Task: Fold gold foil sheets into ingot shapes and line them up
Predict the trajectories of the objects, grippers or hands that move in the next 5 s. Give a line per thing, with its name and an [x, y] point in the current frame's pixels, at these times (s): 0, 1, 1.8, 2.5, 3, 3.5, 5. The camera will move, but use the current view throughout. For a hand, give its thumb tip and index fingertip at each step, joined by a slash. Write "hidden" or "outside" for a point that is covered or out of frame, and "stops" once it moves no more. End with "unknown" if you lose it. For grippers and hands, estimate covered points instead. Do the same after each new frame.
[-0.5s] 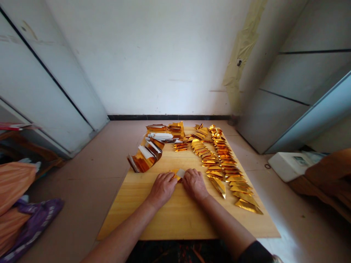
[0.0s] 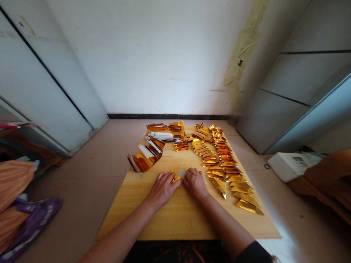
left hand: [175, 183]/[181, 179] [179, 180]/[180, 181] [177, 180]/[180, 180] [172, 176]/[179, 179] [174, 177]/[179, 180] stops

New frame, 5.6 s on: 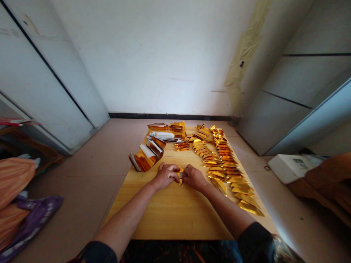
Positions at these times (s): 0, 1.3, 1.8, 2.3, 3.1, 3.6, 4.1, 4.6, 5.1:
gold foil sheet: [181, 176] [183, 176] [185, 176] [184, 175] [183, 171] [183, 169] stops
left hand: [177, 177]/[179, 182] [178, 182]/[184, 181] [176, 180]/[186, 176] [178, 178]/[181, 178] [178, 176]/[180, 176] [176, 169]/[181, 167] [177, 168]/[179, 164] stops
right hand: [183, 177]/[183, 178] [189, 178]/[185, 180] [187, 184]/[187, 184] [185, 184]/[185, 185] [188, 176]/[189, 177] [190, 170]/[190, 172] [191, 167]/[191, 169] stops

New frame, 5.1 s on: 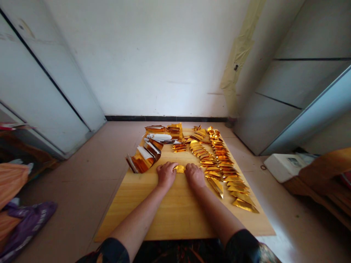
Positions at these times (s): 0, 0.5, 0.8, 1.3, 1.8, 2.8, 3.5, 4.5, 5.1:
left hand: [174, 169]/[178, 165] [174, 173]/[178, 172] [174, 175]/[177, 173] stops
right hand: [187, 169]/[188, 170] [186, 170]/[187, 171] [185, 169]/[184, 172] [179, 173]/[184, 171] [188, 171]/[185, 171] [175, 173]/[185, 166] [187, 170]/[186, 170] stops

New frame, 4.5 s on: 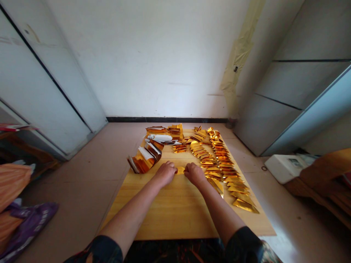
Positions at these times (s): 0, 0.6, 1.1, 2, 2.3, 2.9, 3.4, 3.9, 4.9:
left hand: [174, 172]/[176, 174] [175, 172]/[176, 174] [175, 170]/[175, 172] [172, 171]/[174, 170] [174, 169]/[174, 170] [173, 169]/[173, 169] [172, 168]/[172, 168] [174, 170]/[174, 167] [174, 169]/[175, 168]

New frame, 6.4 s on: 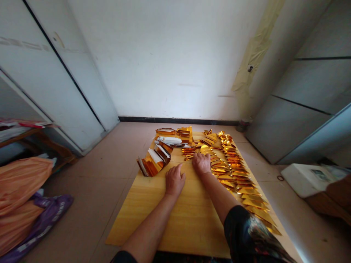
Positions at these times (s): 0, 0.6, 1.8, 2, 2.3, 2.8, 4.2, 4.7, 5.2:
gold foil sheet: hidden hidden [141, 161] [141, 162] [141, 164] [142, 165] [188, 182] [188, 194] [188, 195]
left hand: [182, 174]/[182, 165] [181, 174]/[182, 165] [159, 169]/[157, 167] [157, 171]/[157, 169] [155, 171]/[158, 172] [155, 171]/[158, 174] [181, 187]/[185, 174] [181, 202]/[186, 182] [180, 184]/[185, 177]
right hand: [195, 157]/[195, 159] [188, 156]/[192, 156] [188, 178]/[189, 180] [189, 177]/[189, 179] [189, 177]/[189, 179] [189, 177]/[189, 179] [198, 174]/[198, 166] [193, 179]/[191, 167] [193, 184]/[191, 172]

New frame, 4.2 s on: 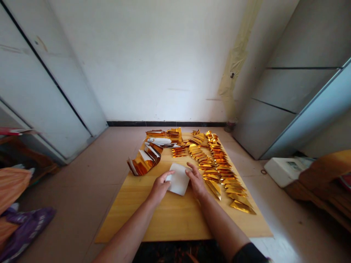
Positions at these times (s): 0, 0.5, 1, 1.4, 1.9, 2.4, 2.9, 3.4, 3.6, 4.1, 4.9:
gold foil sheet: [178, 179] [177, 191] [178, 192] [177, 190] [177, 188] [180, 182] [178, 183] [178, 184] [178, 184] [178, 183] [175, 183]
left hand: [170, 184]/[174, 172] [170, 198]/[176, 179] [170, 182]/[175, 175] [170, 183]/[176, 176] [171, 205]/[178, 193] [173, 185]/[175, 174] [173, 185]/[174, 177] [173, 185]/[174, 181] [173, 185]/[174, 181] [174, 185]/[176, 179] [170, 189]/[174, 180]
right hand: [187, 171]/[187, 163] [182, 177]/[181, 166] [182, 181]/[180, 170] [178, 208]/[177, 193] [180, 197]/[177, 193] [187, 181]/[185, 177] [186, 178]/[184, 175] [185, 178]/[184, 177] [185, 178]/[185, 178] [185, 181]/[184, 182] [182, 190]/[177, 191]

